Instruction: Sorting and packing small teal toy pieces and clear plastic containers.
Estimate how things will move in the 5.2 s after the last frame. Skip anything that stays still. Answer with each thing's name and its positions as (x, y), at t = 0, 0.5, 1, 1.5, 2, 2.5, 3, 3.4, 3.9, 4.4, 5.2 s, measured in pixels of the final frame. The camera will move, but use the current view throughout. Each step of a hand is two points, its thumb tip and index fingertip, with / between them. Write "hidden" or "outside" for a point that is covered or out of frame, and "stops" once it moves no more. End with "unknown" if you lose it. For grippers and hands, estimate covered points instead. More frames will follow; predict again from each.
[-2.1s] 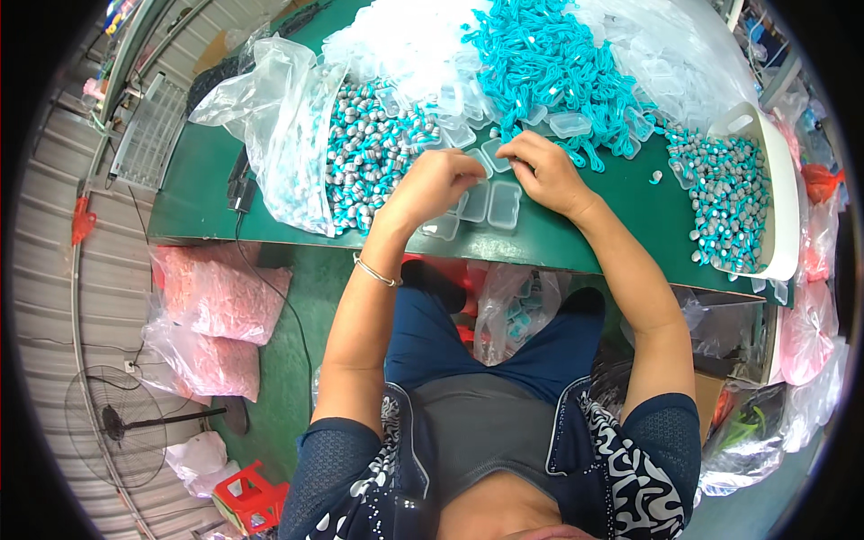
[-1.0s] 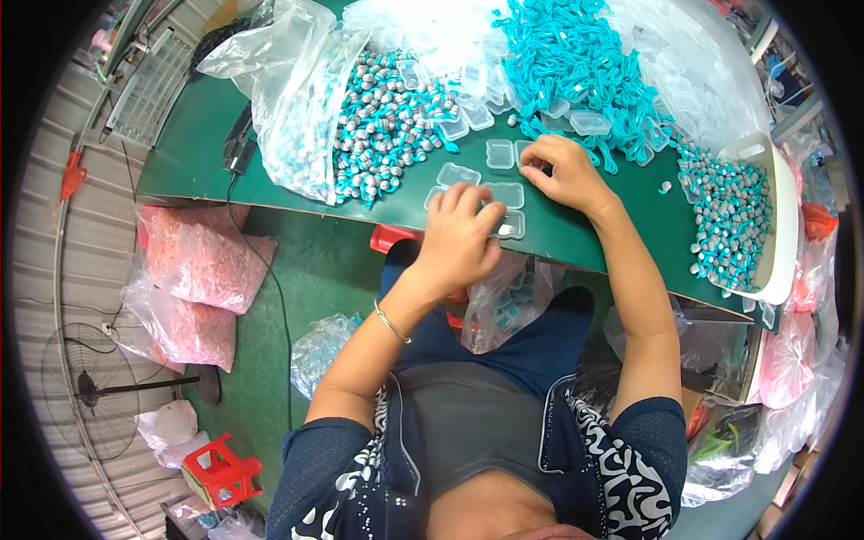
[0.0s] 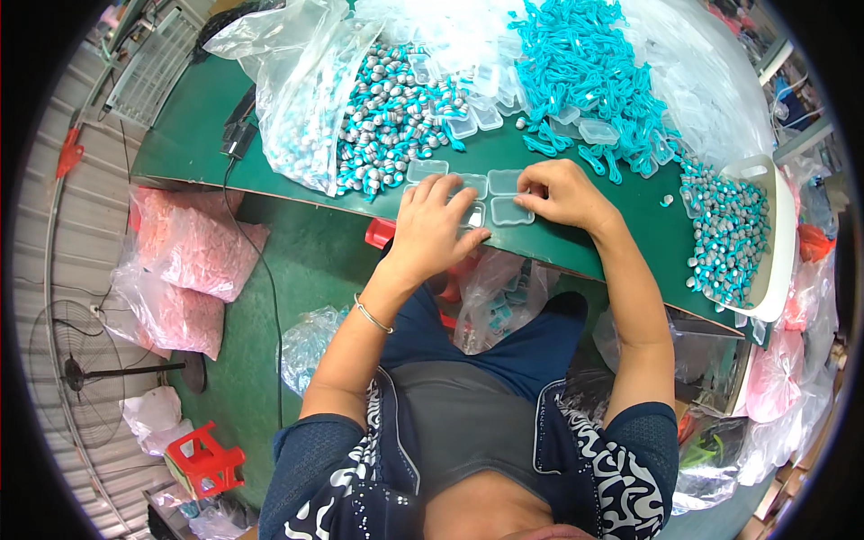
clear hinged plastic case: (509, 196) (490, 210) stops
clear hinged plastic case: hidden hidden hidden (510, 134) (547, 199) (564, 216) (552, 217) (547, 215) (547, 215) (550, 212) (556, 196)
clear hinged plastic case: hidden hidden hidden (517, 134) (532, 218) (515, 207) (513, 205) (583, 217) (587, 224) (583, 237) (583, 237)
left hand: (484, 233)/(474, 191) (502, 235)/(497, 196) (507, 231)/(501, 195) (501, 224)/(492, 185) (527, 220)/(528, 190) (508, 220)/(508, 192) (512, 222)/(507, 190) (553, 256)/(558, 212) (542, 239)/(544, 201) (512, 227)/(513, 200) (534, 178)/(528, 147)
right hand: (521, 199)/(526, 188) (527, 171)/(527, 163) (490, 128)/(481, 123) (538, 141)/(524, 127) (566, 227)/(563, 216) (576, 223)/(574, 216) (567, 220)/(566, 200) (595, 226)/(596, 214) (605, 221)/(608, 210) (568, 191)/(565, 184) (588, 225)/(579, 213)

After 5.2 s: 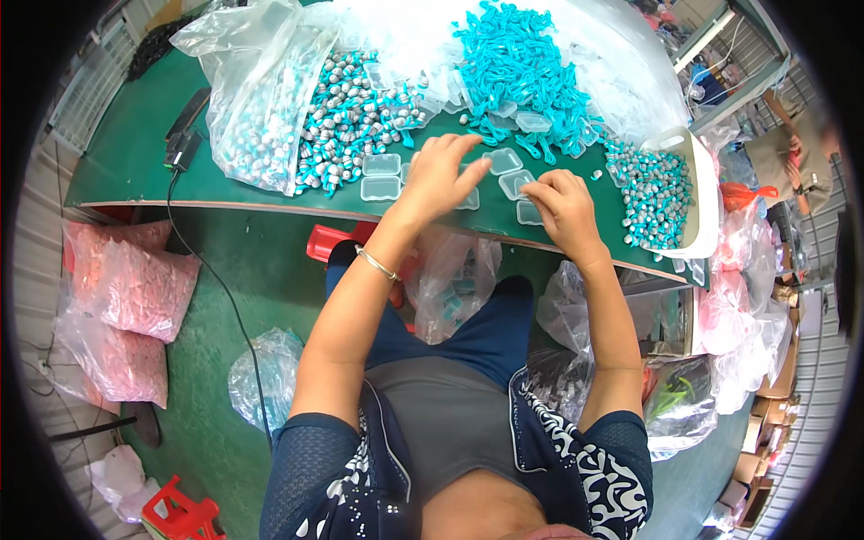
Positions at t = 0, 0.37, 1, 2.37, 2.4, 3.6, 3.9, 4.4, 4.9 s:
clear hinged plastic case: (510, 173) (494, 189) (496, 194) hidden hidden hidden hidden (498, 197) (498, 197)
clear hinged plastic case: (531, 209) (531, 187) (523, 194) (547, 199) stops
clear hinged plastic case: hidden hidden hidden (542, 172) (549, 175) (580, 211) (570, 202) (568, 209) (568, 209)
clear hinged plastic case: hidden hidden hidden (519, 171) (523, 171) (524, 177) (524, 177) (551, 194) (594, 212)
left hand: (485, 163)/(476, 137) (476, 215)/(469, 169) (495, 222)/(492, 182) (509, 153)/(519, 144) (507, 154)/(518, 145) (507, 158)/(519, 157) (505, 160)/(516, 158) (534, 180)/(543, 183) (549, 219)/(551, 183)
right hand: (535, 199)/(527, 188) (509, 213)/(506, 210) (525, 196)/(525, 184) (549, 204)/(551, 192) (554, 205)/(556, 195) (586, 231)/(593, 227) (559, 220)/(568, 219) (565, 204)/(567, 194) (594, 217)/(595, 211)

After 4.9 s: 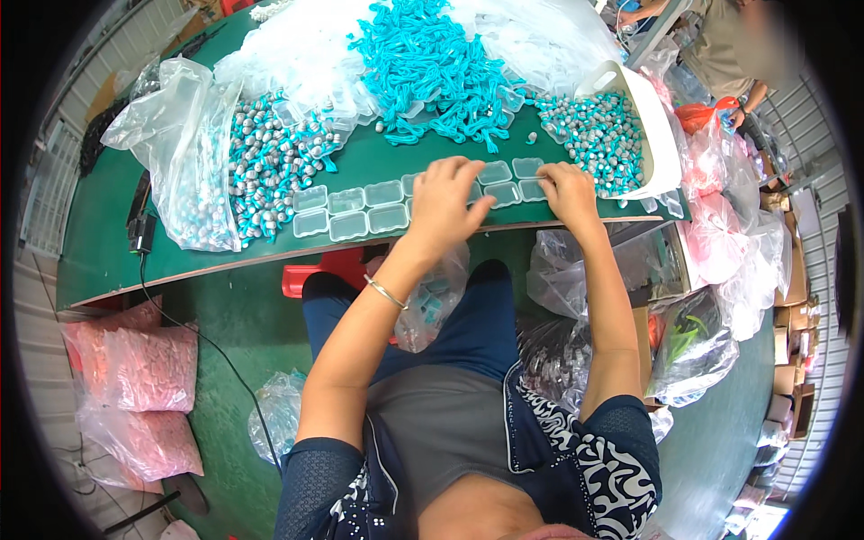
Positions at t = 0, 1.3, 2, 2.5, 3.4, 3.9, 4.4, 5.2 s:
clear hinged plastic case: hidden (555, 145) (552, 184) stops
bunch of teal cords: hidden hidden hidden hidden hidden (457, 128) (464, 121) (432, 136)
left hand: (488, 200)/(479, 163) (497, 212)/(494, 183) (528, 207)/(522, 170) (523, 209)/(518, 181) (456, 150)/(452, 117) (452, 146)/(450, 112) (453, 130)/(452, 104) (421, 112)/(419, 109)
right hand: (541, 182)/(541, 175) (567, 153)/(565, 145) (553, 207)/(556, 197) (573, 202)/(571, 199) (492, 151)/(494, 111) (476, 143)/(467, 118) (471, 141)/(468, 115) (445, 142)/(438, 125)

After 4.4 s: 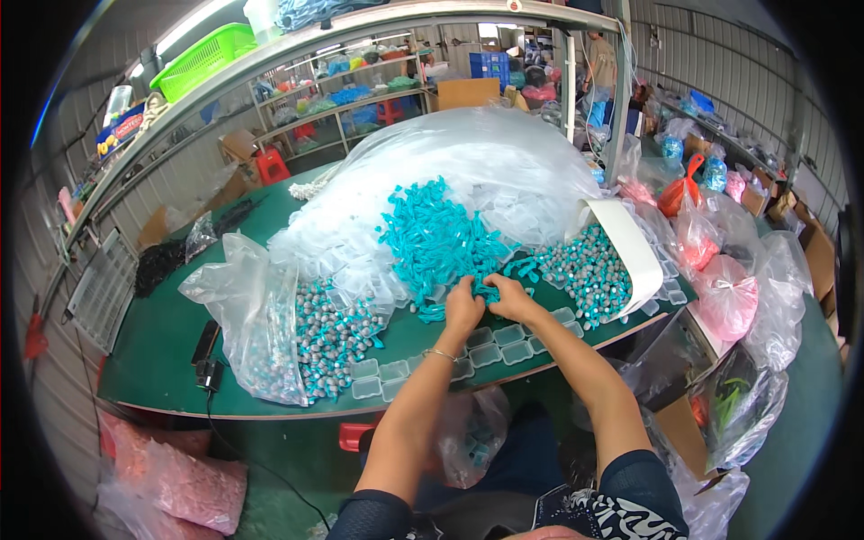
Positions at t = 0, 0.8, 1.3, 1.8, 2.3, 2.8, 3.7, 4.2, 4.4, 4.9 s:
bunch of teal cords: (482, 289) (457, 309) (446, 313) (458, 306) (447, 307) (458, 317) (474, 318) (470, 321) (469, 320) (477, 321)
small coiled teal cord: hidden hidden hidden hidden (556, 304) (568, 328) stops
small coiled teal cord: hidden hidden hidden hidden hidden hidden hidden (523, 322) (538, 334) (534, 339)
left hand: (475, 298)/(470, 276) (445, 288)/(444, 285) (440, 295)/(444, 291) (440, 293)/(448, 285) (425, 291)/(434, 285) (437, 299)/(447, 294) (457, 299)/(464, 298) (448, 302)/(458, 298) (449, 302)/(458, 299) (455, 301)/(464, 299)
right hand: (491, 305)/(484, 283) (467, 313)/(459, 301) (448, 314)/(440, 306) (463, 290)/(454, 284) (561, 305)/(559, 295) (577, 327)/(575, 320) (490, 325)/(487, 312) (542, 319)/(542, 313) (554, 332)/(554, 325) (546, 335)/(543, 328)

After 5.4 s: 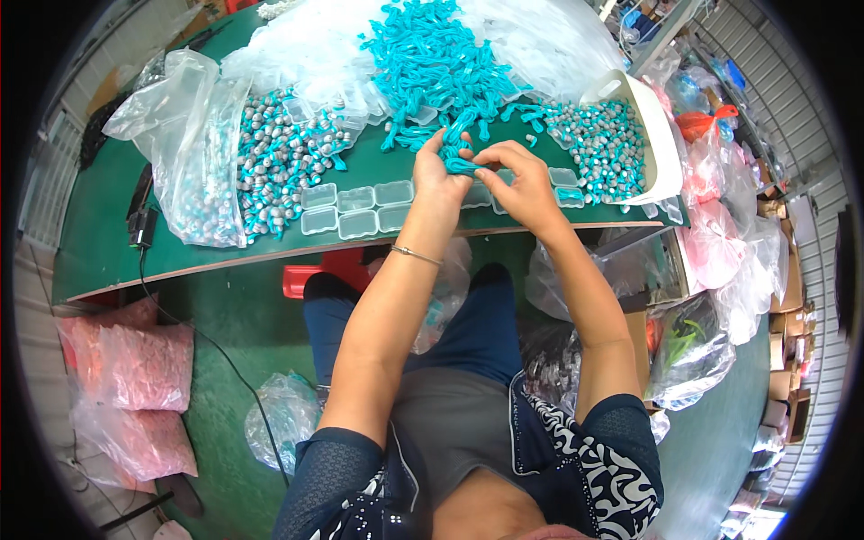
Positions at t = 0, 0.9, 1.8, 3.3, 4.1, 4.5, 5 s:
bunch of teal cords: (458, 154) (443, 152) (421, 148) (379, 175) (345, 184) (346, 188) (338, 196)
small coiled teal cord: (468, 167) (507, 199) hidden (532, 192) stops
small coiled teal cord: hidden hidden hidden hidden (421, 198) (439, 201) (439, 201)
left hand: (440, 129)/(451, 130) (422, 130)/(432, 129) (399, 137)/(403, 131) (379, 156)/(379, 148) (341, 163)/(347, 155) (339, 166)/(346, 159) (328, 171)/(345, 161)
right hand: (482, 174)/(480, 156) (521, 199)/(517, 191) (485, 194)/(481, 187) (446, 204)/(445, 200) (412, 212)/(412, 201) (401, 196)/(394, 184) (366, 189)/(361, 179)

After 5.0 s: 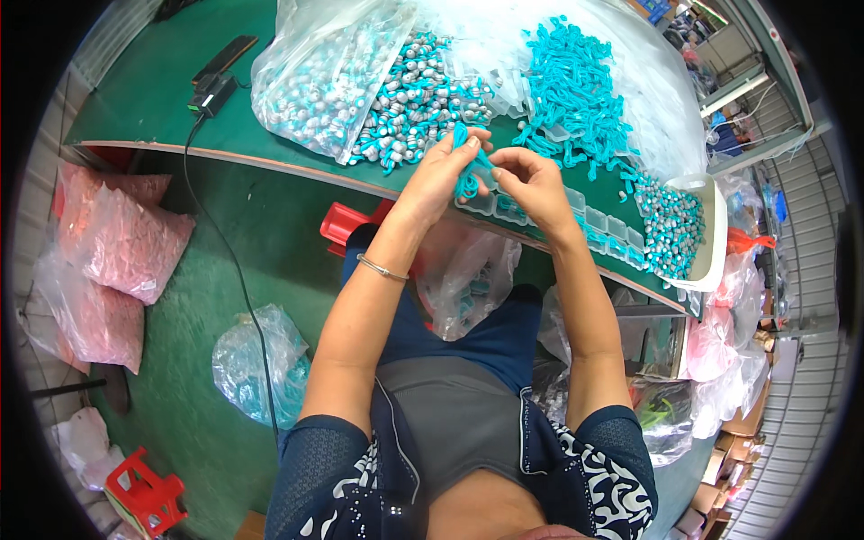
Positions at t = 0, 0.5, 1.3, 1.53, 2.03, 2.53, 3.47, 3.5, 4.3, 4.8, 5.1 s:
bunch of teal cords: (467, 165) (433, 154) (435, 155) (443, 155) (404, 153) (394, 152) (462, 138) (470, 138) hidden hidden hidden
small coiled teal cord: (485, 163) (470, 190) (468, 194) (493, 199) stops
small coiled teal cord: hidden hidden hidden hidden (438, 161) (427, 170) (502, 194) (502, 194) (502, 194) hidden hidden
left hand: (474, 138)/(486, 137) (446, 137)/(450, 126) (449, 150)/(447, 130) (458, 156)/(459, 133) (423, 138)/(429, 122) (408, 135)/(414, 125) (479, 128)/(480, 122) (489, 127)/(489, 122) (481, 248)/(494, 245) (503, 123)/(503, 116) (499, 120)/(499, 113)
right hand: (493, 172)/(490, 160) (489, 199)/(489, 194) (486, 201)/(484, 191) (490, 168)/(485, 149) (459, 161)/(463, 152) (448, 174)/(452, 167) (491, 239)/(488, 231) (494, 260)/(492, 253) (495, 307)/(500, 298) stops

